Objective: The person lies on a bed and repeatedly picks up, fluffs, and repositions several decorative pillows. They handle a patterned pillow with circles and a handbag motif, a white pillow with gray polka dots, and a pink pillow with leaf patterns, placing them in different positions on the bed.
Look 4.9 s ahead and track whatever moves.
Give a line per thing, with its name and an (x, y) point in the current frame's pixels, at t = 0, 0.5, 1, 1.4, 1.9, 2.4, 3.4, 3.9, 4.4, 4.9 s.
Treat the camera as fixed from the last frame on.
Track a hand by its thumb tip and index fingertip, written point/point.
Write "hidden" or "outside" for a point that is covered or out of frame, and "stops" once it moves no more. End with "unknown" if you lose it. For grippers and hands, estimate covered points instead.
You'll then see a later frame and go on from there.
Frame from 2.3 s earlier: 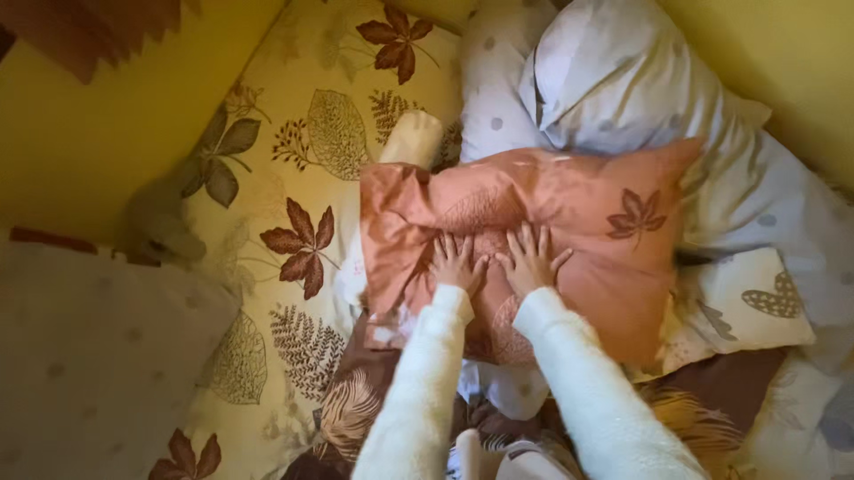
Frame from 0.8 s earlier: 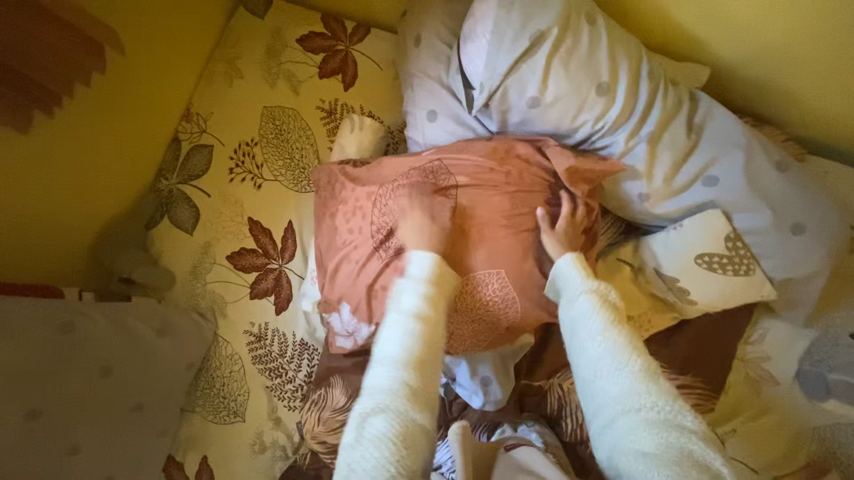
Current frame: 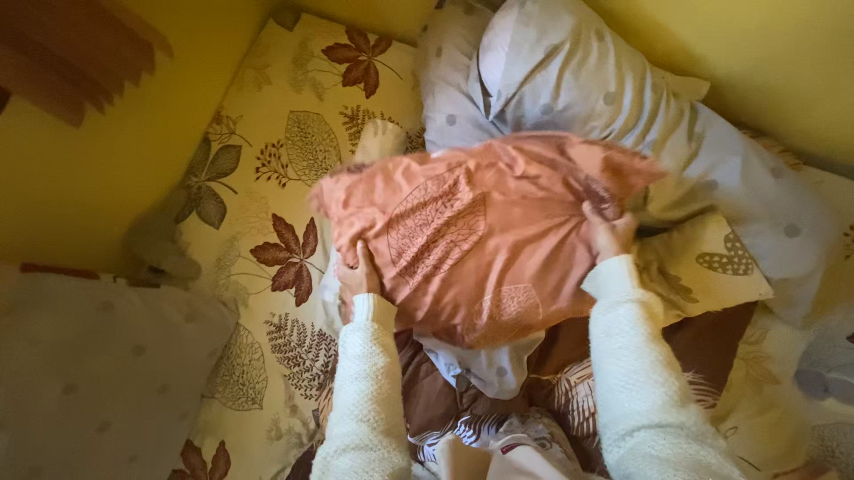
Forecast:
pink pillow with leaf pattern: (478, 237) (471, 223) (497, 233) (481, 233) (476, 243) (470, 244) (520, 254) (536, 241) (565, 193) (502, 229)
left hand: (360, 243)/(352, 243) (335, 258)/(338, 252) (344, 250)/(311, 238) (429, 232)/(401, 208) (469, 229)/(445, 200) (469, 226)/(456, 200) (422, 262)/(414, 253) (453, 255)/(425, 222) (389, 174)/(389, 173) (351, 199)/(345, 188)
right hand: (585, 202)/(601, 197) (627, 195)/(644, 178) (647, 217)/(702, 198) (479, 224)/(482, 201) (478, 240)/(484, 218) (543, 231)/(551, 208) (470, 284)/(484, 223) (623, 237)/(624, 214) (719, 168)/(759, 120) (662, 213)/(717, 160)

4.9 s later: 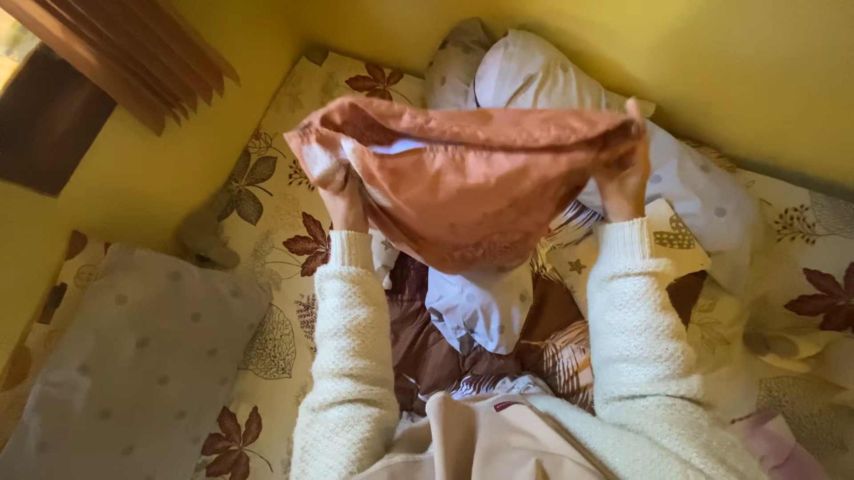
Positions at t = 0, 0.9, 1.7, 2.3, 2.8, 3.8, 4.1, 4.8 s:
pink pillow with leaf pattern: (474, 184) (468, 164) (428, 182) (481, 227) (507, 238) (490, 220) (468, 232) (453, 241)
left hand: (353, 169)/(348, 161) (275, 156)/(264, 171) (418, 145)/(417, 130) (497, 268)/(494, 246) (411, 149)/(380, 126) (365, 134)/(365, 129) (337, 139)/(343, 134) (286, 180)/(300, 174)
right hand: (585, 154)/(621, 115) (675, 40)/(661, 51) (567, 141)/(558, 144) (563, 224)/(565, 218) (602, 241)/(609, 229) (632, 229)/(632, 226) (599, 248)/(598, 248) (607, 222)/(607, 224)

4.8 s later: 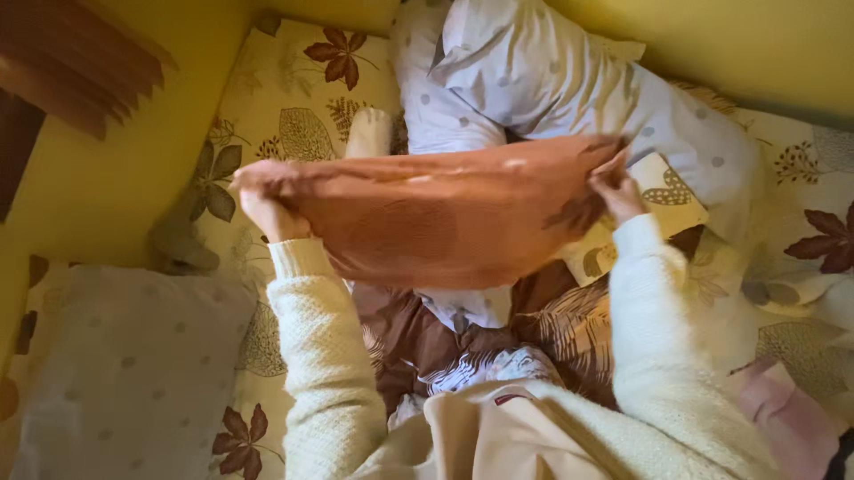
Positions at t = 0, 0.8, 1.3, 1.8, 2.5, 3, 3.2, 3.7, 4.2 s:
pink pillow with leaf pattern: (440, 216) (466, 205) (470, 205) (464, 209) (472, 190) (472, 195) (465, 201) (467, 221) (442, 228)
left hand: (251, 180)/(266, 171) (251, 219)/(285, 214) (299, 208)/(301, 206) (298, 206)/(309, 205) (317, 218)/(321, 206) (288, 205)/(301, 224) (319, 248)/(317, 239) (318, 250)/(324, 257) (310, 280)/(309, 280)
right hand: (604, 170)/(605, 172) (652, 127)/(650, 111) (654, 116)/(650, 117) (633, 127)/(629, 138) (600, 137)/(607, 115) (593, 49)/(603, 50) (587, 55)/(602, 53) (568, 90)/(570, 89) (519, 98)/(527, 95)

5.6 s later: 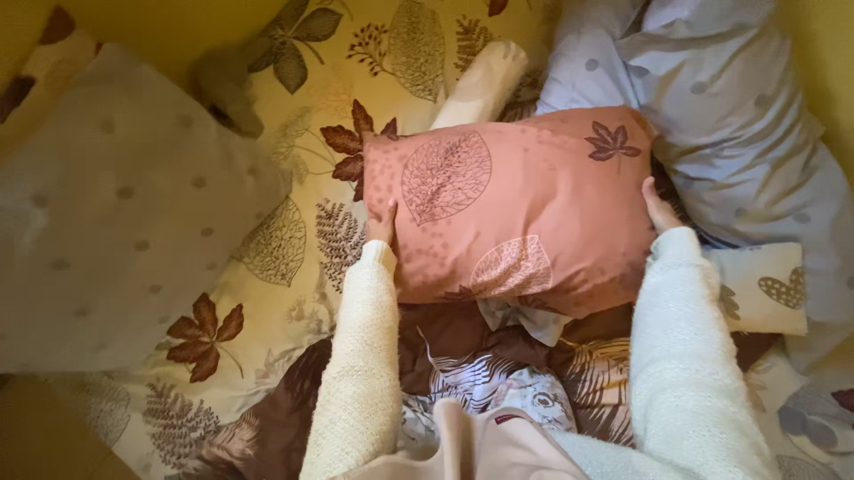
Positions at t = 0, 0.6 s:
pink pillow with leaf pattern: (510, 211) (489, 187)
left hand: (393, 199)/(373, 202) (344, 206)/(347, 214)
right hand: (647, 179)/(635, 192) (618, 147)/(616, 150)

